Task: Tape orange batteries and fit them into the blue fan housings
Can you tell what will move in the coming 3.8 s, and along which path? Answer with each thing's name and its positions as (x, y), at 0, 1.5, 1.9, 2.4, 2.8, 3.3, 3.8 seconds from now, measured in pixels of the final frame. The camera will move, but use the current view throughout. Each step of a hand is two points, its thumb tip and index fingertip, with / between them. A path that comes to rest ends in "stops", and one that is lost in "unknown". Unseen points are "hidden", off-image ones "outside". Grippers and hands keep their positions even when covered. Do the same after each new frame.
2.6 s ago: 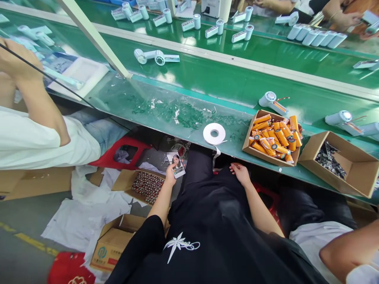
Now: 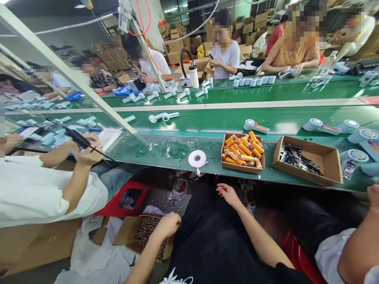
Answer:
white tape roll: (197, 159) (208, 161) (209, 164) (214, 177) (193, 148) stops
orange battery: hidden (240, 149) (224, 163) (245, 152) (213, 176) (214, 182) (212, 192)
right hand: (215, 185)/(215, 184) (235, 151)/(242, 137) (219, 169)/(220, 155) (245, 151)/(252, 143) (214, 184)/(209, 165) (215, 188)/(211, 173) (212, 198)/(209, 197)

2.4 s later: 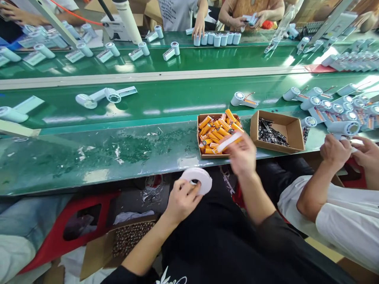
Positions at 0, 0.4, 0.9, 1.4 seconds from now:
white tape roll: (196, 181) (157, 150) stops
orange battery: (230, 143) (193, 179) (196, 183) (196, 197)
left hand: (195, 185)/(195, 178) (179, 169)/(180, 162) (187, 181)/(191, 180) (192, 192)/(197, 190)
right hand: (231, 143)/(235, 129) (197, 186)/(186, 167) (198, 189)/(189, 172) (198, 202)/(193, 202)

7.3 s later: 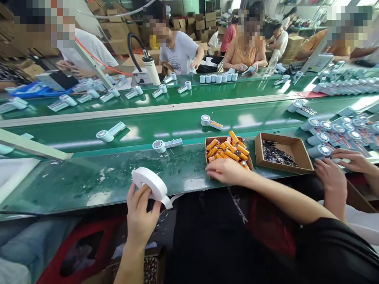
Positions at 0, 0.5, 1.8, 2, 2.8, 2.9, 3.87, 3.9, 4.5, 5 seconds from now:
white tape roll: (149, 184) (183, 180) (194, 180) (196, 180) (179, 173) stops
blue fan housing: (164, 145) (164, 145) (164, 145) (164, 145) (168, 144) (177, 140) (189, 132) (189, 132) (202, 125) (209, 127)
blue fan housing: (110, 133) (110, 133) (110, 133) (110, 133) (110, 133) (110, 133) (110, 133) (110, 133) (139, 139) (147, 159)
orange battery: hidden (215, 149) (206, 168) (215, 164) (252, 152) (248, 138) hidden hidden (210, 127) (214, 129)
left hand: (156, 195)/(154, 186) (182, 191)/(186, 183) (185, 191)/(198, 185) (193, 191)/(201, 181) (169, 145)/(171, 146) (173, 141)/(176, 142) (193, 126)/(190, 126) (193, 126)/(190, 126) (143, 146)/(146, 142) (179, 185)/(184, 175)
right hand: (208, 178)/(204, 177) (216, 148)/(215, 148) (207, 174)/(203, 161) (214, 167)/(217, 156) (251, 151)/(257, 137) (243, 138)/(249, 126) (190, 137)/(190, 135) (190, 137)/(191, 135) (211, 130)/(207, 127) (200, 161)/(195, 160)

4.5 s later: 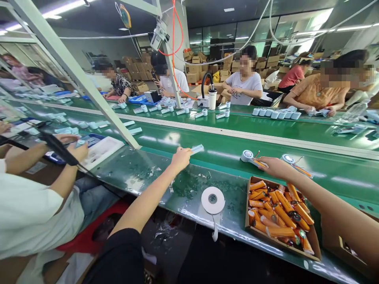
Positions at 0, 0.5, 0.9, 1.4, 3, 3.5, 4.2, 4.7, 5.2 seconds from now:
white tape roll: (213, 200) (215, 202) (219, 208) (214, 211) (243, 245) (214, 203) stops
blue fan housing: (250, 159) (299, 169) stops
blue fan housing: (189, 151) (190, 171) (190, 171) (190, 171) (190, 171) (189, 172) (223, 155) (227, 155) (234, 160)
orange battery: (261, 164) (309, 174) stops
orange battery: hidden hidden hidden hidden hidden hidden (252, 147) (235, 154) (245, 158)
left hand: (190, 158)/(193, 156) (210, 213)/(217, 205) (214, 222)/(218, 213) (211, 226)/(218, 220) (252, 283)/(243, 252) (200, 186)/(200, 177) (221, 159)/(220, 157) (224, 153)/(224, 152) (229, 153)/(228, 150)
right hand: (259, 167)/(255, 161) (247, 202)/(240, 198) (230, 253)/(223, 233) (277, 233)/(266, 221) unknown

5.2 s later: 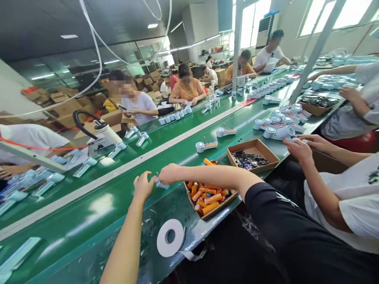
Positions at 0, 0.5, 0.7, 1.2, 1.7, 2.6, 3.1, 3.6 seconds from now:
white tape roll: (170, 237) (170, 237) (170, 237) (170, 237) (170, 237) (150, 273) (185, 256) (194, 254)
blue fan housing: (158, 182) (164, 178) (172, 170) (175, 170) stops
orange battery: (164, 173) (173, 169) (176, 167) (181, 165) stops
orange battery: hidden hidden hidden hidden hidden hidden (207, 191) (211, 236)
left hand: (156, 176)/(155, 174) (171, 177)/(165, 171) (172, 171)/(162, 165) (133, 190)/(140, 190) (146, 190)/(150, 193) (162, 283)/(158, 273) (188, 272)/(189, 263) (188, 282)/(199, 261)
right hand: (164, 179)/(163, 180) (166, 184)/(165, 183) (210, 208)/(213, 208) (237, 183)/(240, 193) unknown

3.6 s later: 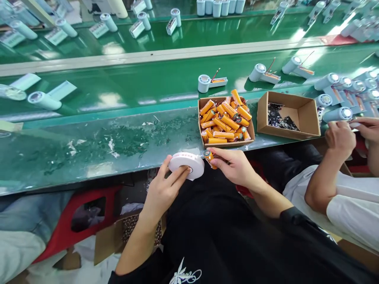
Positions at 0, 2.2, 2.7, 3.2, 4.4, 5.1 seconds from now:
white tape roll: (187, 165) (172, 142) stops
blue fan housing: (50, 97) (70, 89) (165, 94) hidden (198, 77) (201, 70)
blue fan housing: (17, 88) (17, 88) (17, 88) (17, 88) (50, 81) (145, 112)
orange battery: (211, 160) hidden hidden (176, 91) (213, 85) hidden
left hand: (176, 178)/(190, 171) (84, 95)/(77, 90) (162, 99)/(168, 99) unknown

